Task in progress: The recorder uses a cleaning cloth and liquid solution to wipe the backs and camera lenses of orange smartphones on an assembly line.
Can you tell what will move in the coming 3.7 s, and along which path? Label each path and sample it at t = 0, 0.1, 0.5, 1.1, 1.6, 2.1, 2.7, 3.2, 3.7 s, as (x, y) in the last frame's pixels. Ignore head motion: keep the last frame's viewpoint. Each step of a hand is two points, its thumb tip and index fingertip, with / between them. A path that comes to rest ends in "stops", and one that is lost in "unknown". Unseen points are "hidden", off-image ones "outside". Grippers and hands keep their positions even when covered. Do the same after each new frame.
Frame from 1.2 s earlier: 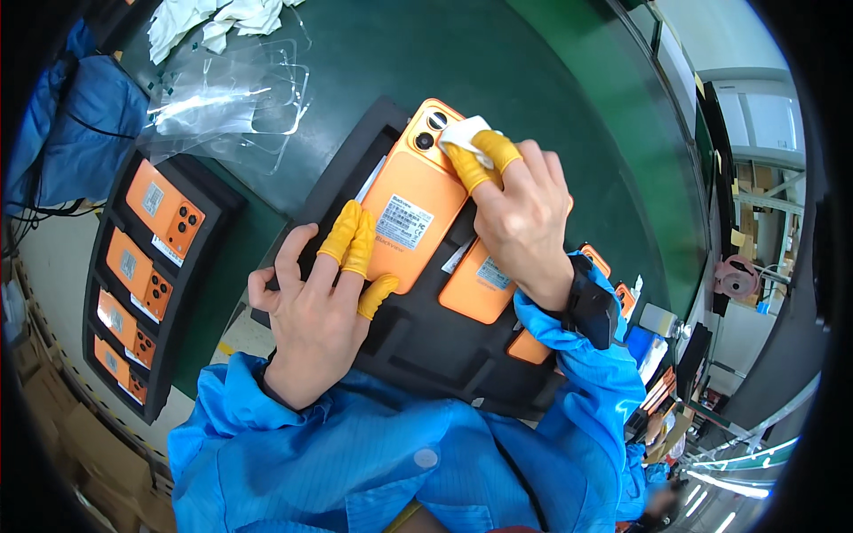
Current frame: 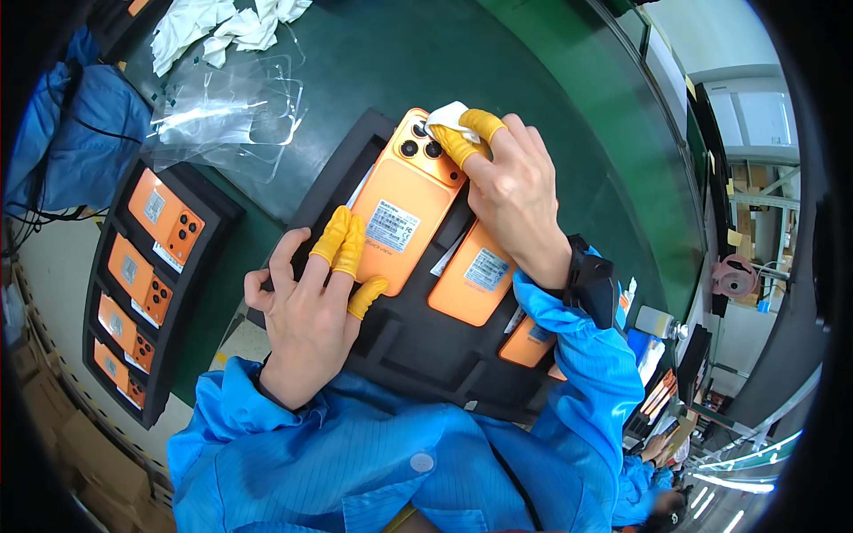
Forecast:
white cleaning cloth: (449, 119) (455, 124) (465, 183) (426, 123) (435, 111) (465, 132) (419, 143) (454, 149) (471, 152)
left hand: (359, 289)/(341, 263) (360, 286)/(341, 268) (363, 284)/(344, 270) (364, 288)/(346, 255) (365, 285)/(345, 265) (369, 281)/(345, 268) (365, 284)/(346, 249) (366, 285)/(347, 256) (364, 281)/(344, 245)
right hand: (468, 164)/(457, 145) (472, 170)/(463, 153) (470, 233)/(471, 218) (448, 166)/(444, 150) (457, 154)/(451, 136) (484, 178)/(473, 158) (433, 204)/(433, 188) (461, 205)/(464, 189) (472, 210)/(477, 201)

